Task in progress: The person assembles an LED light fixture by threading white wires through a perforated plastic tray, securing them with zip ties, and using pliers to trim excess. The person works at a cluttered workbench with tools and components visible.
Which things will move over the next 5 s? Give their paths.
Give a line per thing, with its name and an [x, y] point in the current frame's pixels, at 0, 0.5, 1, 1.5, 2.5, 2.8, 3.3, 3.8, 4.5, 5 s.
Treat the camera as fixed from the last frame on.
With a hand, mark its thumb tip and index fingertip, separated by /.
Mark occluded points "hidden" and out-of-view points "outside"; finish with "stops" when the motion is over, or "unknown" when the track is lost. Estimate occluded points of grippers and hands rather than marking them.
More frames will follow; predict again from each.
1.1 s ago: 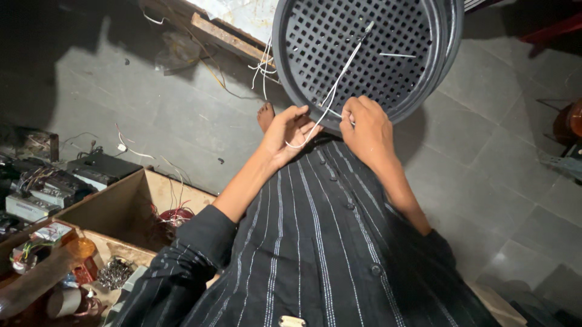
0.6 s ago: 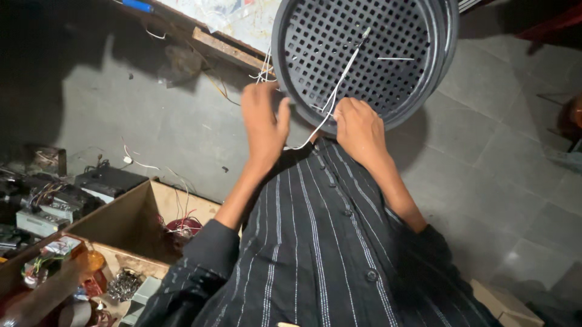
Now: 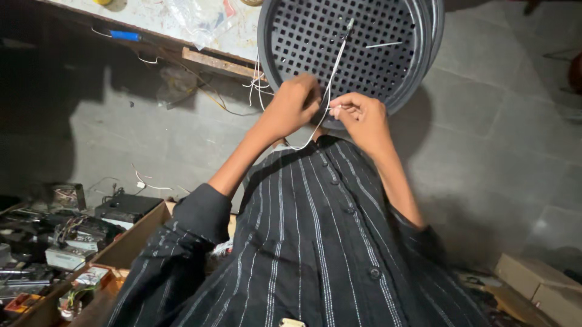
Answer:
white zip tie: [328, 107] [323, 111] [319, 109] [320, 110] [319, 116] [339, 126] [355, 124] [337, 138] [345, 145] [347, 147]
left hand: [316, 102]/[312, 95] [321, 103]/[320, 100] [322, 100]/[321, 101] [323, 99]/[322, 99] [323, 94]/[321, 90] [321, 96]/[319, 88] [312, 103]/[292, 99] [323, 101]/[300, 110] [322, 104]/[318, 112] [322, 107]/[317, 112]
right hand: [338, 110]/[333, 104] [334, 105]/[337, 100] [332, 104]/[332, 99] [333, 103]/[331, 100] [329, 97]/[331, 93] [338, 90]/[339, 84] [340, 79]/[341, 78] [340, 94]/[321, 86] [321, 91]/[323, 88] [337, 92]/[337, 92]

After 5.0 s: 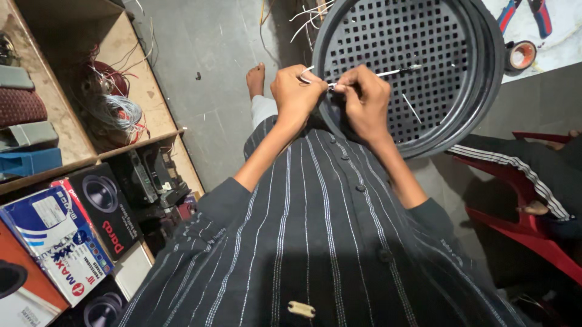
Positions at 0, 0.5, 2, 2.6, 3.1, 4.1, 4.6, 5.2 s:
white wire pair: [335, 84] [336, 85] [340, 78] [341, 77] [359, 87] [356, 88] [357, 88] [351, 104]
white zip tie: [331, 85] [327, 83] [361, 73] stops
red and blue cutting pliers: [525, 11] [525, 11] [525, 11] outside [387, 121] [364, 115] [363, 113] [464, 155]
left hand: [322, 84]/[315, 83] [324, 86]/[317, 86] [318, 83]/[307, 83] [309, 79]/[305, 71] [296, 101]/[300, 102] [290, 106]/[294, 103] [289, 106]/[294, 102] [300, 50]/[295, 46]
right hand: [345, 84]/[346, 84] [345, 67]/[345, 69] outside outside [382, 135]/[393, 101] [368, 129]/[375, 107] [367, 122]/[375, 99] [454, 153]/[477, 152]

